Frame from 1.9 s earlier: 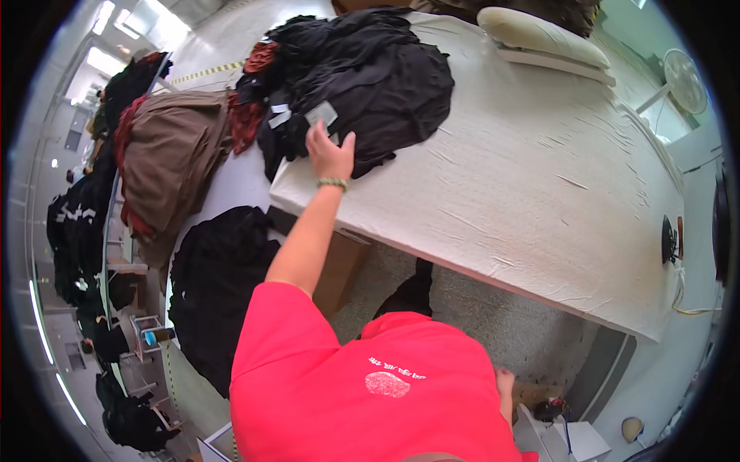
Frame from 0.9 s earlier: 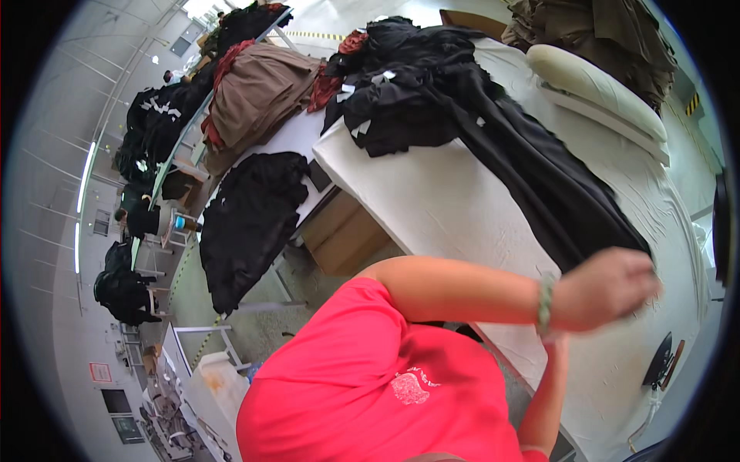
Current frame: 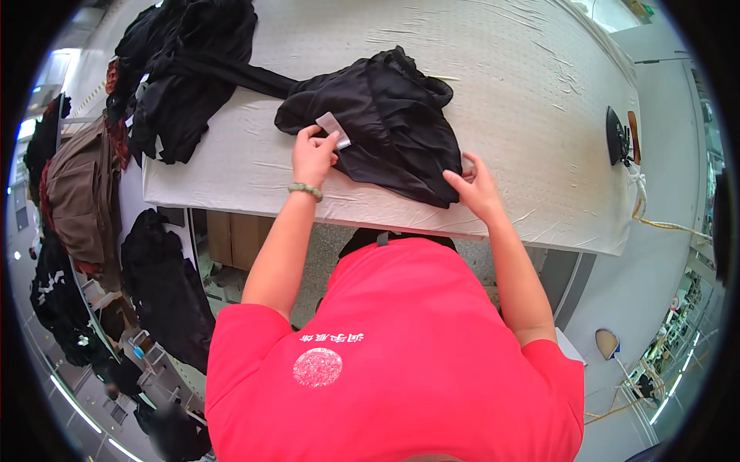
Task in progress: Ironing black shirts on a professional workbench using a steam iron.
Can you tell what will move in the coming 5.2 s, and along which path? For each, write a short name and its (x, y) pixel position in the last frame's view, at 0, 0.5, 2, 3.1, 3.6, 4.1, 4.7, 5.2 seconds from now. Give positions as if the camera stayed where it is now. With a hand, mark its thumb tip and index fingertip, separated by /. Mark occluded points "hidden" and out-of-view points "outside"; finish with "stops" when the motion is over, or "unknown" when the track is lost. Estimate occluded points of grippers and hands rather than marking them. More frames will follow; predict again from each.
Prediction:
black long-sleeved shirt: (382, 121) (377, 121) (459, 49) (439, 11) (409, 63) (412, 84) (480, 97) (423, 90)
left hand: (331, 129)/(321, 129) (341, 125)/(341, 119) unknown
right hand: (447, 176)/(459, 161) (453, 131)/(453, 128) (668, 298)/(667, 285) (671, 284)/(670, 282) (640, 202)/(641, 200) (615, 165)/(616, 166) (575, 210)/(580, 206) (572, 212)/(580, 210)

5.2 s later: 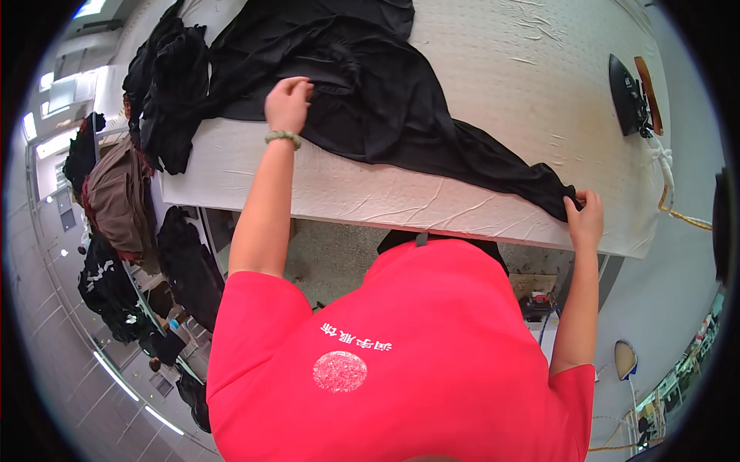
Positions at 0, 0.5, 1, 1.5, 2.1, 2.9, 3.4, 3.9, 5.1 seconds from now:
black long-sleeved shirt: (341, 81) (322, 76) (233, 17) (313, 85) (322, 86) (341, 79) (405, 75) (373, 7) (349, 127)
left hand: (306, 80)/(305, 78) (277, 91)/(283, 91) (139, 36)/(140, 27) (268, 140)/(278, 147) (216, 134)/(224, 126) (190, 71)/(198, 64) (150, 24)/outside (162, 33)/(169, 22) (272, 177)/(269, 177)
right hand: (568, 198)/(579, 196) (607, 219)/(603, 214) unknown

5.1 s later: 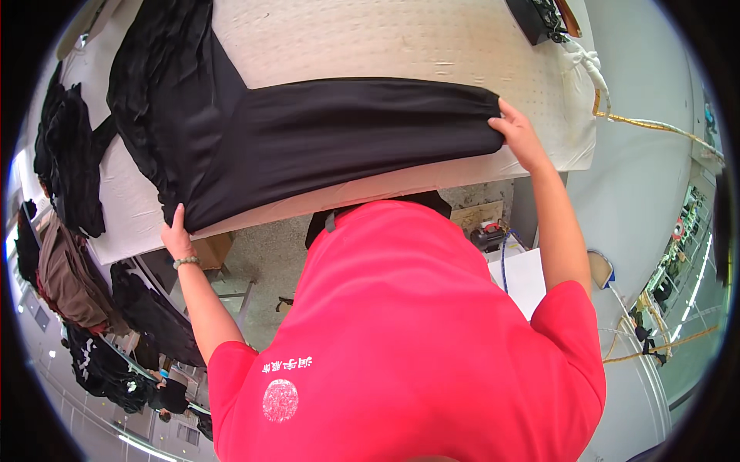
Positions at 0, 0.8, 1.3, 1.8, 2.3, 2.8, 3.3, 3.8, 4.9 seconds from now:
black long-sleeved shirt: (231, 127) (251, 126) (248, 123) (292, 133) (281, 131) (281, 131) (281, 131) (273, 134) (194, 144)
steam iron with wooden handle: (540, 16) (540, 16) (540, 16) (540, 16) (540, 16) (439, 53) (458, 52) (350, 73) (197, 188)
left hand: (177, 206)/(176, 206) (250, 92)/(251, 82) (252, 85)/(244, 84) (297, 73)/(299, 66) (482, 107)/(488, 78) (491, 108)/(492, 80) (315, 76)/(313, 65) (245, 75)/(242, 74) (182, 212)/(192, 214)
right hand: (489, 115)/(484, 100) (480, 104)/(483, 102) (488, 78)/(491, 78) (485, 71)/(491, 72) outside (448, 30)/(428, 2) (485, 48)/(461, 26) (365, 54)/(373, 35) (235, 171)/(235, 148)

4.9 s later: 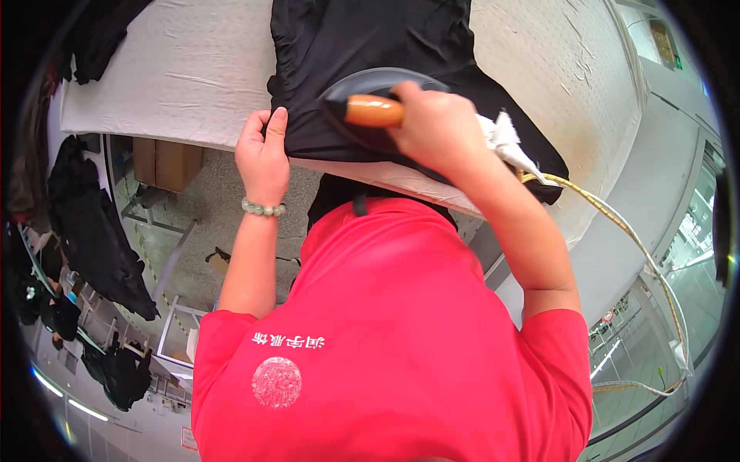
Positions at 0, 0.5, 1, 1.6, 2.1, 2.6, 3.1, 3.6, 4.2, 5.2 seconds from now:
black long-sleeved shirt: (370, 52) (368, 87) (380, 94) (356, 57) (416, 87) (428, 107) (490, 94) (475, 89) (494, 85) (477, 70)
steam iron with wooden handle: (379, 107) (486, 134) (497, 142) (408, 106) (583, 135) (594, 151) (594, 151) (593, 147) (547, 162) (507, 148)
left hand: (279, 110)/(283, 121) (262, 114)/(267, 127) (238, 107)/(247, 114) (249, 121)/(258, 121) (261, 113)/(274, 103) (79, 308)/(76, 249) outside (501, 19)/(480, 7) (516, 14)/(499, 5) (511, 18)/(502, 8)
right hand: (396, 117)/(409, 95) (494, 139)/(505, 132) (500, 154)/(507, 140) (427, 106)/(436, 97) (593, 132)/(602, 130) (540, 187)/(547, 178) (565, 224)/(564, 222) (597, 154)/(611, 153) (550, 171)/(564, 156) (521, 175)/(520, 149)

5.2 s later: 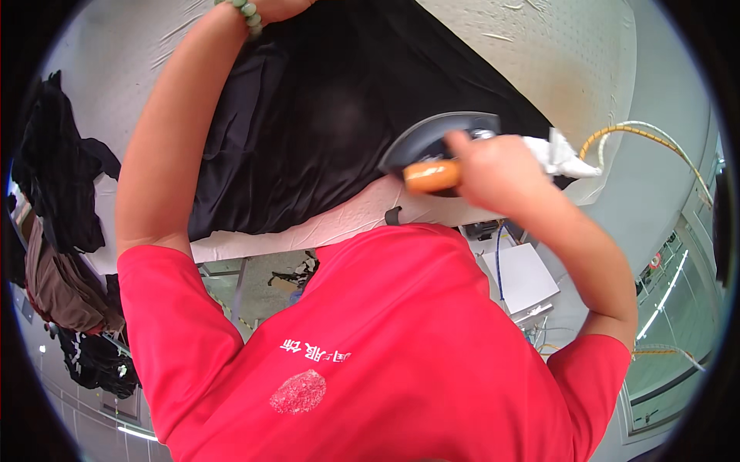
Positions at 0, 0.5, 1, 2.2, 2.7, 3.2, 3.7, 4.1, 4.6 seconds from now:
black long-sleeved shirt: (330, 115) (309, 129) (269, 167) (344, 117) (379, 104) (352, 80) (377, 117) (373, 108) (373, 108)
steam iron with wooden handle: (442, 152) (435, 122) (291, 109) (529, 53) (529, 53) (529, 53) (529, 53) (518, 54) (512, 138)
left hand: outside (329, 34)/(305, 22) outside outside outside (460, 131)/(472, 127) (521, 187)/(539, 167) (400, 176)/(389, 170) (426, 162)/(422, 181)
right hand: (471, 178)/(462, 145) (457, 150)/(458, 92) (307, 130)/(304, 116) (413, 173)/(410, 162) (443, 166)/(451, 158) (560, 163)/(562, 169) (575, 182)/(591, 162) (528, 29)/(548, 7) (531, 140)/(540, 123)

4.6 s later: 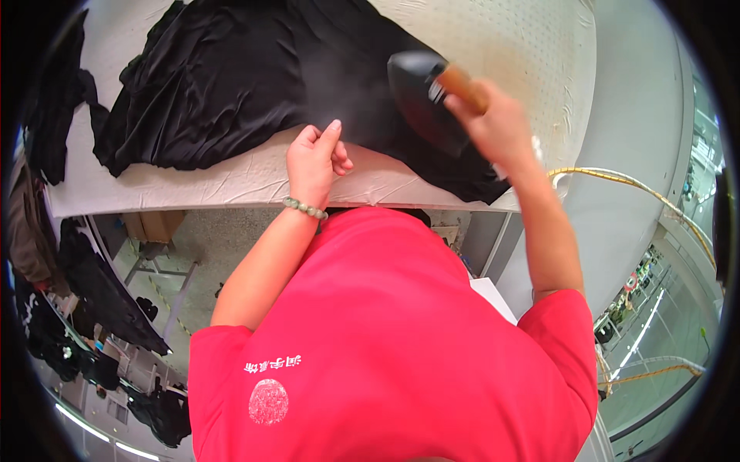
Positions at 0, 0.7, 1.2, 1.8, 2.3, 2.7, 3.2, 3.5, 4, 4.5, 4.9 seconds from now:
black long-sleeved shirt: (283, 75) (283, 75) (302, 43) (266, 274) (207, 131) hidden (187, 31) (197, 33) (196, 34) outside (212, 83)
steam iron with wooden handle: (430, 98) (537, 82) (536, 77) (537, 64) stops
left hand: (338, 122)/(334, 143) (312, 51)/(302, 52) (547, 166)/(514, 136) outside unknown
right hand: (451, 100)/(464, 88) (543, 71)/(549, 82) (542, 65)/(551, 69) (263, 26)/(293, 6) (587, 121)/(571, 91) (659, 167)/(665, 148) (475, 156)/(479, 155) (451, 134)/(462, 141) (462, 133)/(468, 138) (576, 47)/(564, 39) (483, 139)/(478, 128)

